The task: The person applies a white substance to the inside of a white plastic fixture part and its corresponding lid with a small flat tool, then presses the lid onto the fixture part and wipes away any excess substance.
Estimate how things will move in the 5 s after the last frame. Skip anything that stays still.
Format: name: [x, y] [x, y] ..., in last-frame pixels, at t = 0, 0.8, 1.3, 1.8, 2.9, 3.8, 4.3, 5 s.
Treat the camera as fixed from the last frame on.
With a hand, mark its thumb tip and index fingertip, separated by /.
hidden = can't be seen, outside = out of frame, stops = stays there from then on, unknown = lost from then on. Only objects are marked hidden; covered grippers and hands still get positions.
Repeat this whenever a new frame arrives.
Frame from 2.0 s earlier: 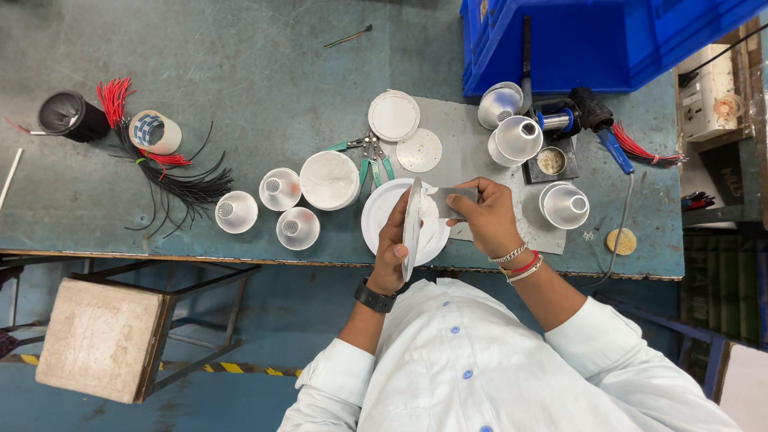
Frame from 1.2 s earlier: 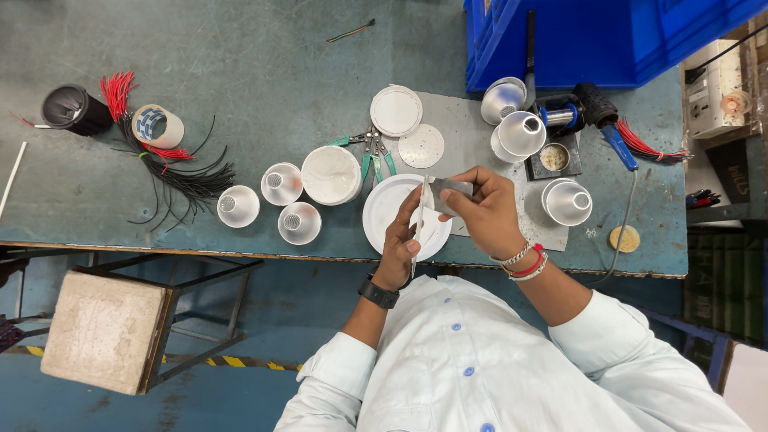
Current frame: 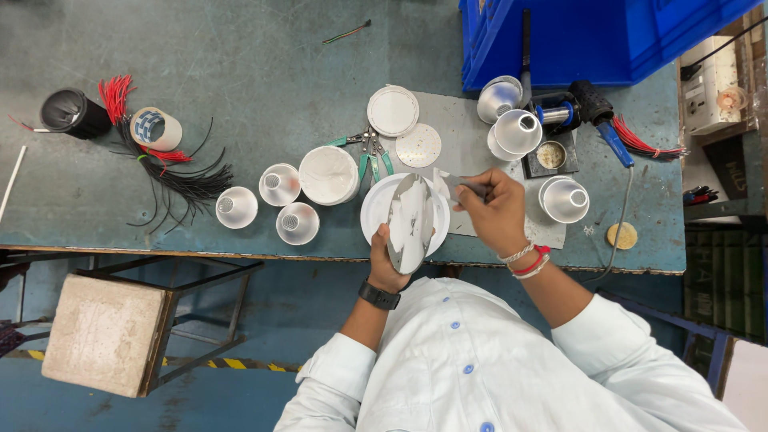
flat metal scraper: [458, 188] [426, 223] [447, 199] [430, 224] [452, 199] [404, 246] [418, 254] [414, 252]
flat round lid plate: [410, 223] [409, 226] [414, 227] [407, 224] [420, 222] [405, 217] [396, 220] [393, 219]
left hand: [381, 225]/[415, 203] [374, 221]/[409, 205] [378, 228]/[410, 207] [376, 224]/[408, 203] [401, 224]/[422, 194] [370, 204]/[411, 192] [349, 200]/[398, 186] [348, 198]/[395, 185]
right hand: [459, 188]/[464, 185] [443, 232]/[442, 224] [446, 208]/[451, 204] [441, 232]/[444, 227] [448, 196]/[453, 196] [426, 268]/[426, 261] [458, 266]/[436, 265] [447, 264]/[430, 260]

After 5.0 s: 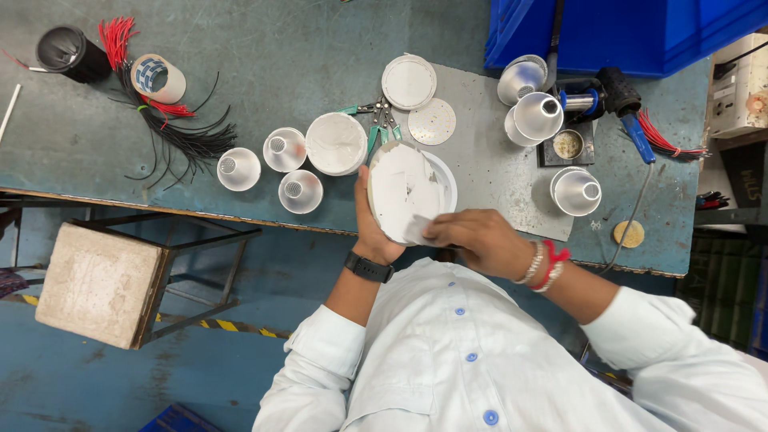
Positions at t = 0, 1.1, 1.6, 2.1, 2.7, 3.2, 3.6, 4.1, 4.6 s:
flat metal scraper: [422, 229] [451, 163] [465, 175] [442, 176] [528, 179] [549, 189] [555, 186] [542, 189] [537, 181]
flat round lid plate: [403, 193] [410, 184] [405, 184] [411, 191] [417, 195] stops
left hand: [359, 167]/[409, 158] [359, 170]/[404, 149] [354, 173]/[397, 149] [368, 181]/[410, 162] [387, 192]/[381, 157] [449, 226]/[437, 166] [433, 218]/[426, 175] [430, 224]/[423, 186] [400, 217]/[383, 212]
right hand: [455, 245]/[438, 239] [461, 170]/[464, 164] [471, 179]/[476, 173] [445, 180]/[448, 174] [539, 181]/[547, 179] [558, 191]/[566, 190] [565, 188]/[572, 188] [552, 188]/[560, 188] [553, 184]/[556, 181]

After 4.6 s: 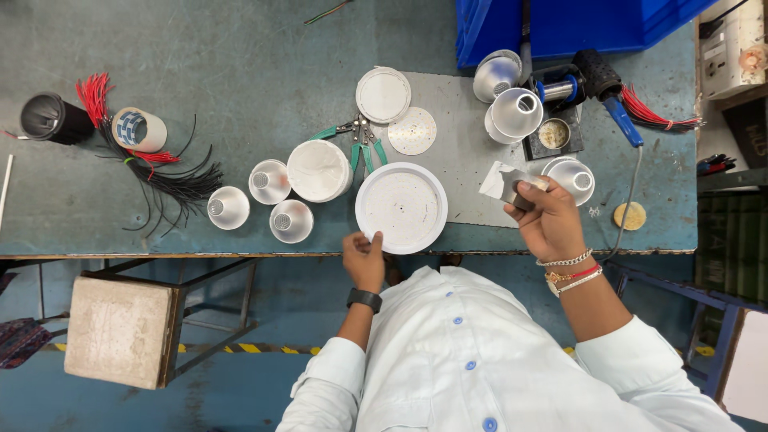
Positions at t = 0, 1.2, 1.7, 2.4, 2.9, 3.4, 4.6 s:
flat metal scraper: [510, 185] [591, 223] [648, 260] [518, 211] [517, 327] [536, 346] [534, 203]
flat round lid plate: [401, 209] [298, 61] [313, 50] hidden hidden hidden [280, 78]
wide shallow white fixture housing: [401, 208] [302, 59] [314, 51] hidden hidden hidden [279, 77]
deep white fixture housing: hidden hidden hidden hidden [423, 50] [400, 91] [472, 222]
left hand: [383, 232]/[367, 229] [288, 89]/[293, 95] [291, 70]/[295, 97] [375, 201]/[374, 180] [416, 100]/[415, 110] [387, 110]/[386, 111] [435, 221]/[438, 211]
right hand: [526, 186]/[529, 182] [607, 230]/[610, 215] [666, 271]/[671, 262] [534, 215]/[531, 206] [533, 330]/[530, 322] [551, 349]/[546, 344] [540, 208]/[531, 193]

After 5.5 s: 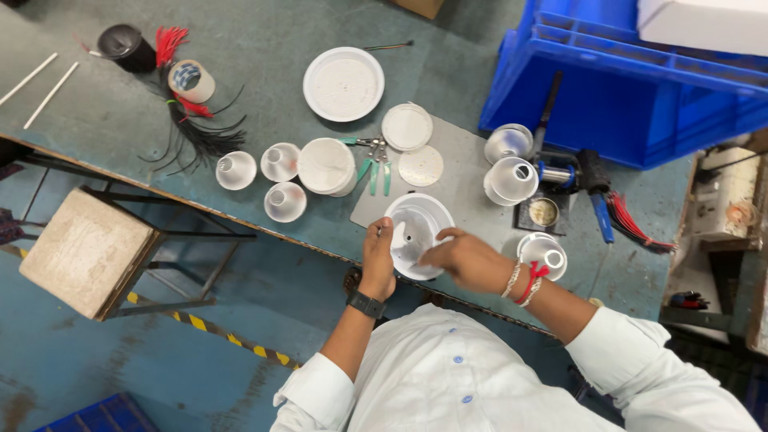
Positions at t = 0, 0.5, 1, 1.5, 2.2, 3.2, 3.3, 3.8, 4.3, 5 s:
flat metal scraper: [422, 260] [350, 156] [335, 166] [330, 160] [361, 185] [391, 204] [389, 204] [374, 222] [371, 246] [389, 243]
deep white fixture housing: [418, 236] [361, 247] [334, 248] [346, 237] [346, 226] [385, 221] [388, 221] [387, 223] [385, 227] [387, 233]
left hand: [384, 221]/[395, 219] [348, 253]/[351, 234] [326, 254]/[329, 237] [335, 241]/[338, 220] [319, 225]/[339, 215] [372, 251]/[373, 202] [375, 246]/[377, 204] [361, 222]/[383, 210] [350, 214]/[380, 216] [356, 217]/[382, 209]
right hand: [450, 272]/[417, 269] [353, 157]/[351, 151] [330, 154]/[335, 147] [322, 144]/[332, 144] [365, 184]/[360, 180] [392, 207]/[393, 195] [389, 209]/[390, 195] [379, 232]/[369, 211] [384, 270]/[360, 256] [420, 251]/[393, 247]

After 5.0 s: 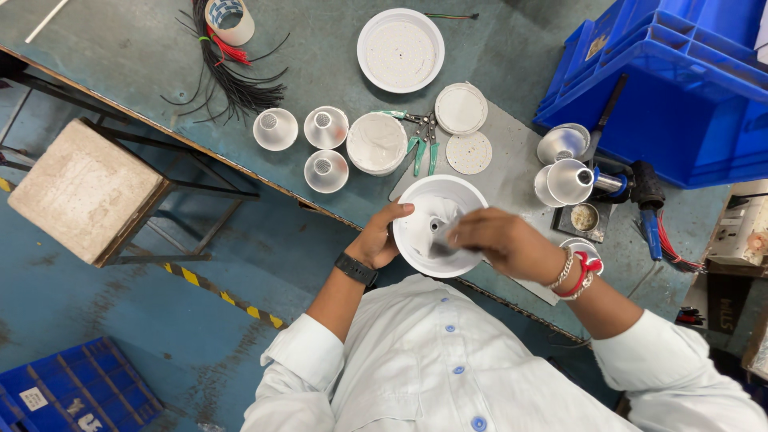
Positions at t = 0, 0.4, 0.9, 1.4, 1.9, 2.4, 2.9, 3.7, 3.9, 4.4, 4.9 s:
flat metal scraper: [446, 238] [445, 233] [449, 217] [464, 208] [471, 201] [450, 212] [477, 200] [465, 201] [452, 205] [455, 205] [439, 237]
deep white fixture housing: [440, 226] [448, 218] [451, 215] [459, 218] [459, 221] [464, 218] [460, 218] [462, 221] [463, 219] [465, 220] [458, 219]
left hand: [408, 204]/[430, 197] [425, 203]/[427, 194] [434, 223]/[427, 192] [451, 244]/[438, 180] [431, 224]/[433, 186] [440, 232]/[444, 186] [439, 223]/[427, 197] [432, 209]/[425, 194] [433, 208]/[427, 192] [432, 198]/[431, 188] [424, 192]/[427, 186]
right hand: [478, 249]/[452, 242] [466, 257]/[441, 239] [463, 222]/[453, 206] [476, 215]/[469, 197] [485, 212]/[484, 198] [455, 229]/[448, 213] [481, 207]/[485, 208] [478, 210]/[478, 198] [460, 227]/[454, 206] [460, 221]/[455, 201] [450, 256]/[431, 238]

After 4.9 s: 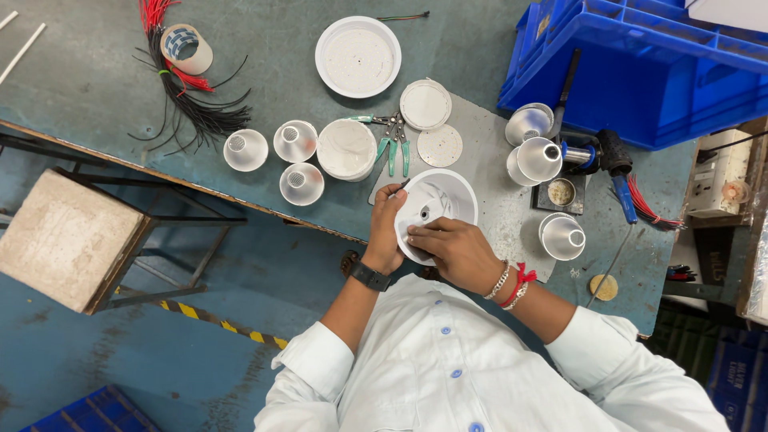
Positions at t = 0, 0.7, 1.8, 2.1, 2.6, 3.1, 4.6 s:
flat metal scraper: [418, 238] [441, 228] [432, 238] [416, 228] [422, 221] [422, 195] [447, 175]
deep white fixture housing: [436, 216] [430, 217] [430, 210] [436, 214] [431, 218] [430, 218] [395, 226]
left hand: [398, 195]/[401, 189] [398, 196]/[399, 187] [403, 197]/[393, 184] [404, 196]/[401, 185] [397, 193]/[403, 188] [402, 194]/[402, 188] [358, 222]/[358, 210]
right hand: [431, 254]/[410, 239] [461, 240]/[435, 224] [438, 246]/[425, 233] [434, 240]/[410, 224] [444, 240]/[419, 231] [445, 212]/[424, 203] [454, 168]/[445, 170]

